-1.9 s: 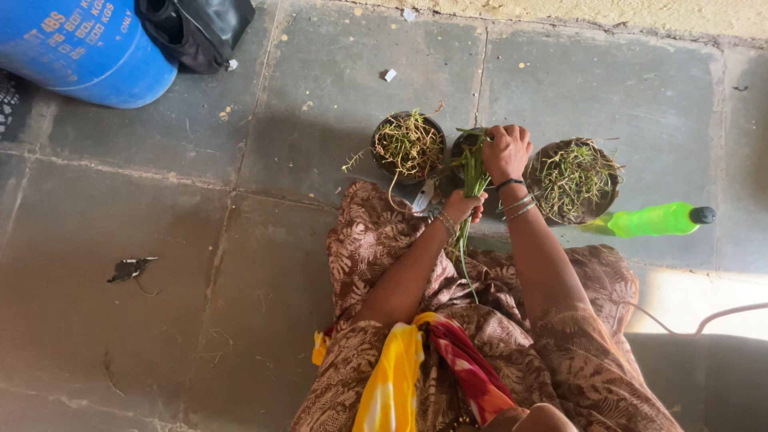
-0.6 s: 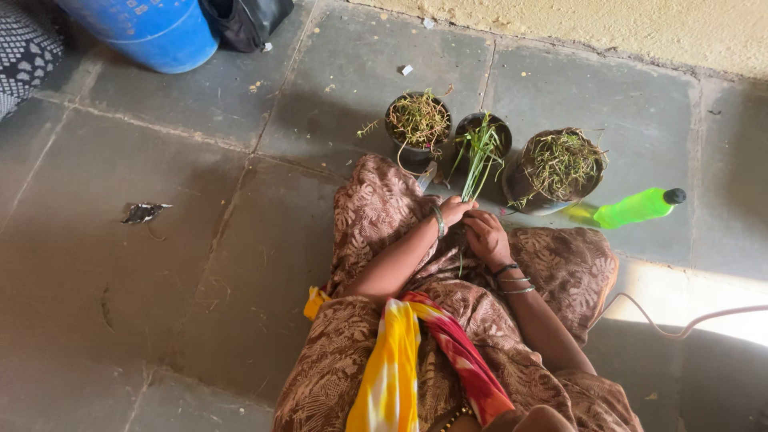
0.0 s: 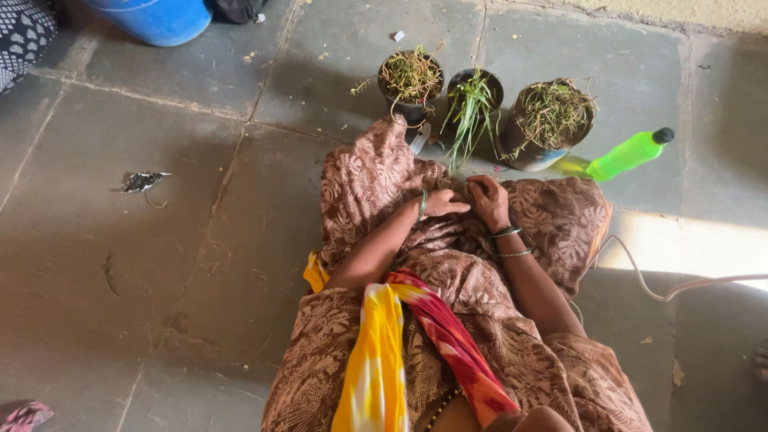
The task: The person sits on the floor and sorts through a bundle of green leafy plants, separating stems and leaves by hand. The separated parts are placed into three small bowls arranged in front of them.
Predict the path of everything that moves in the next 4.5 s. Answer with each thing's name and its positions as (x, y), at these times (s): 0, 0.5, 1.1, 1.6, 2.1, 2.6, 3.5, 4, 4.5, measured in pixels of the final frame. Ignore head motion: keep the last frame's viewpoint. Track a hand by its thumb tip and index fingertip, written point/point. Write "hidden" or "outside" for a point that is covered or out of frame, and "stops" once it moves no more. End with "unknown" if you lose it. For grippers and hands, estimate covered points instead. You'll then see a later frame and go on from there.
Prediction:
bunch of long green leaves: (470, 118) (470, 118) (454, 132) (450, 110) (453, 115) (448, 107) (450, 112) (446, 119) (447, 98)
left hand: (470, 207)/(461, 196) (425, 135)/(432, 137) (436, 137)/(441, 147) (449, 145)/(455, 152) (449, 147)/(454, 149) (455, 140)/(454, 157) (451, 144)/(458, 144) (454, 151)/(458, 157) (449, 138)/(458, 136)
right hand: (473, 184)/(472, 179) (480, 175)/(478, 169) (458, 142)/(467, 125) (443, 163)/(438, 154) (466, 145)/(478, 108) (444, 118)/(442, 101) (433, 173)/(429, 160) (443, 98)/(453, 79) (452, 121)/(451, 111)

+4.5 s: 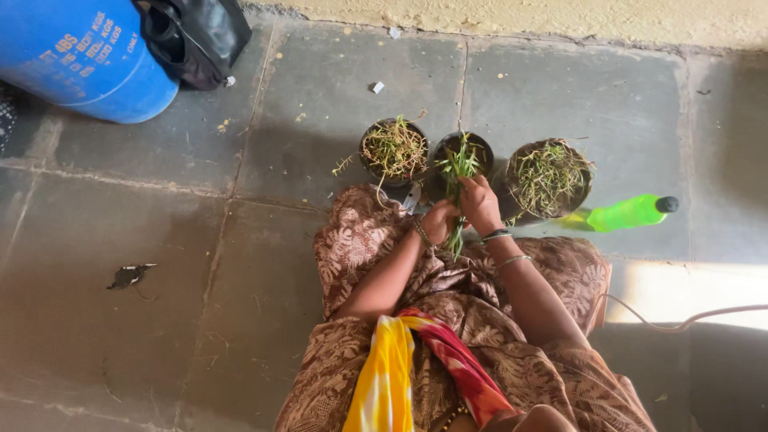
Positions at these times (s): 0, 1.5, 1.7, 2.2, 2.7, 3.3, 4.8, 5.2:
left hand: (460, 207)/(470, 202) (465, 201)/(472, 213) (459, 197)/(466, 210) (460, 210)/(467, 211) (467, 211)/(470, 222) (453, 189)/(465, 200) (456, 188)/(465, 203) (463, 203)/(471, 203)
right hand: (463, 190)/(461, 178) (468, 196)/(468, 189) (461, 222)/(460, 217) (477, 217)/(479, 200) (462, 175)/(450, 160) (453, 227)/(450, 214) (460, 218)/(458, 205) (458, 260)/(456, 246)

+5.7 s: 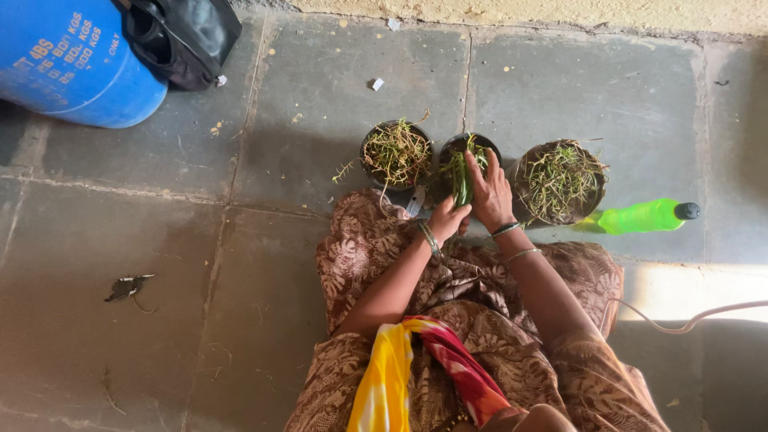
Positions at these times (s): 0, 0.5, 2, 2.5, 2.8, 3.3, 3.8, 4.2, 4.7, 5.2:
left hand: (468, 206)/(468, 204) (450, 188)/(461, 203) (433, 173)/(437, 183) (456, 195)/(455, 196) (439, 188)/(439, 185) (452, 194)/(465, 208) (463, 202)/(467, 207) (468, 203)/(471, 206) (466, 199)/(475, 205) (467, 210)/(476, 210)
right hand: (474, 189)/(470, 149) (472, 185)/(467, 174) (497, 188)/(490, 159) (453, 180)/(440, 148) (455, 176)/(452, 167) (452, 238)/(446, 223) (480, 246)/(475, 234) (474, 150)/(480, 129) (480, 195)/(478, 182) (469, 252)/(463, 243)

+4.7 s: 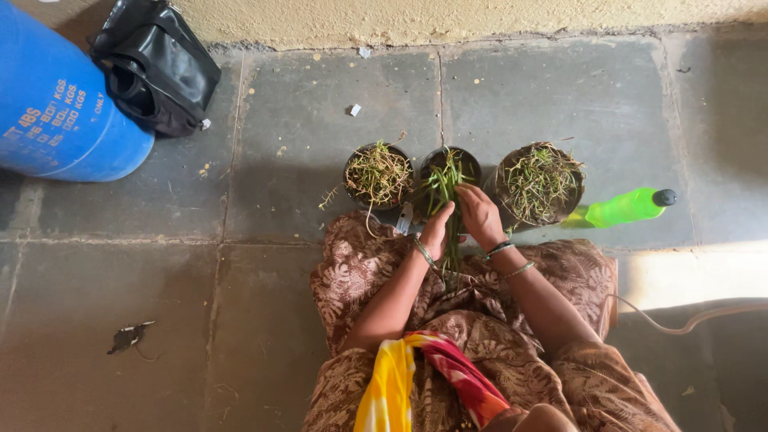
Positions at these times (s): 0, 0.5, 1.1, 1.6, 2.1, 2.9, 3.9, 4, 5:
right hand: (462, 198)/(457, 186) (458, 254)/(451, 245) (463, 192)/(451, 150) (454, 186)/(446, 173) (450, 248)/(439, 231) (438, 191)/(452, 150) (453, 210)/(446, 204) (452, 230)/(446, 216) (456, 184)/(451, 143)

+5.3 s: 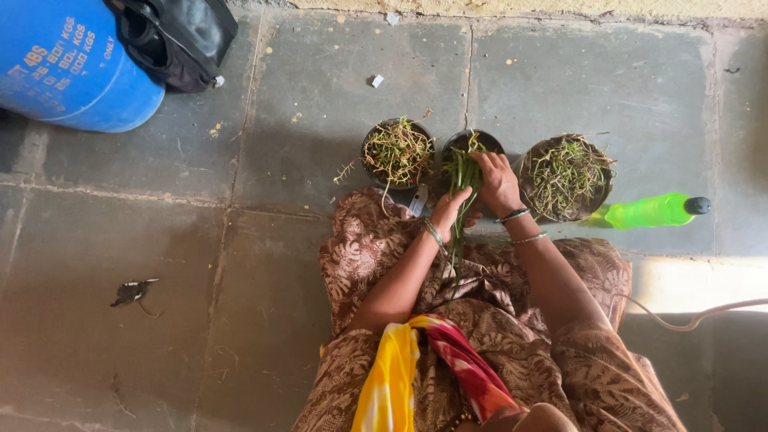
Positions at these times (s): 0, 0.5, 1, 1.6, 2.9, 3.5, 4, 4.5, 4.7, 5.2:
left hand: (469, 191)/(471, 195) (461, 190)/(472, 192) (471, 197)/(471, 206) (469, 200)/(472, 207) (461, 188)/(470, 196) (460, 190)/(473, 193) (466, 199)/(474, 196) (471, 206)/(475, 203) (472, 207)/(476, 206) (470, 217)/(473, 216)
right hand: (474, 173)/(470, 152) (467, 222)/(459, 201) (488, 211)/(491, 196) (469, 232)/(463, 222) (468, 172)/(464, 163) (461, 231)/(460, 206) (463, 264)/(453, 249) (463, 276)/(455, 263) (470, 266)/(465, 255) (512, 222)/(507, 217)

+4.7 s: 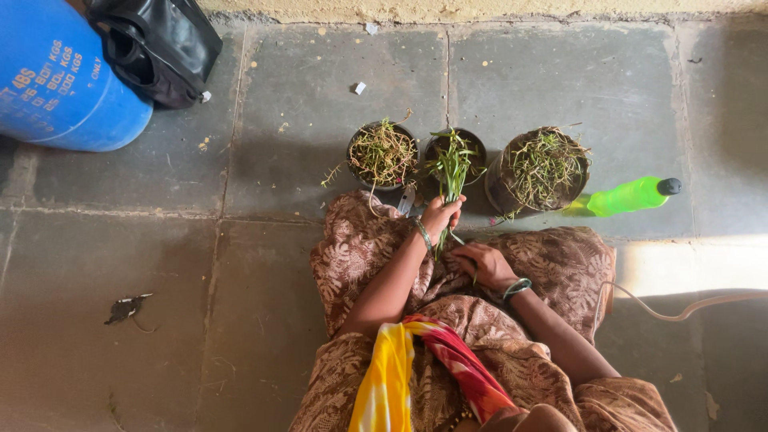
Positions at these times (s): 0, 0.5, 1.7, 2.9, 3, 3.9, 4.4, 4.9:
left hand: (460, 202)/(464, 201) (459, 212)/(462, 211) (460, 224)/(453, 227) stops
right hand: (461, 259)/(455, 249) (498, 215)/(494, 210) (492, 218)/(488, 213) stops

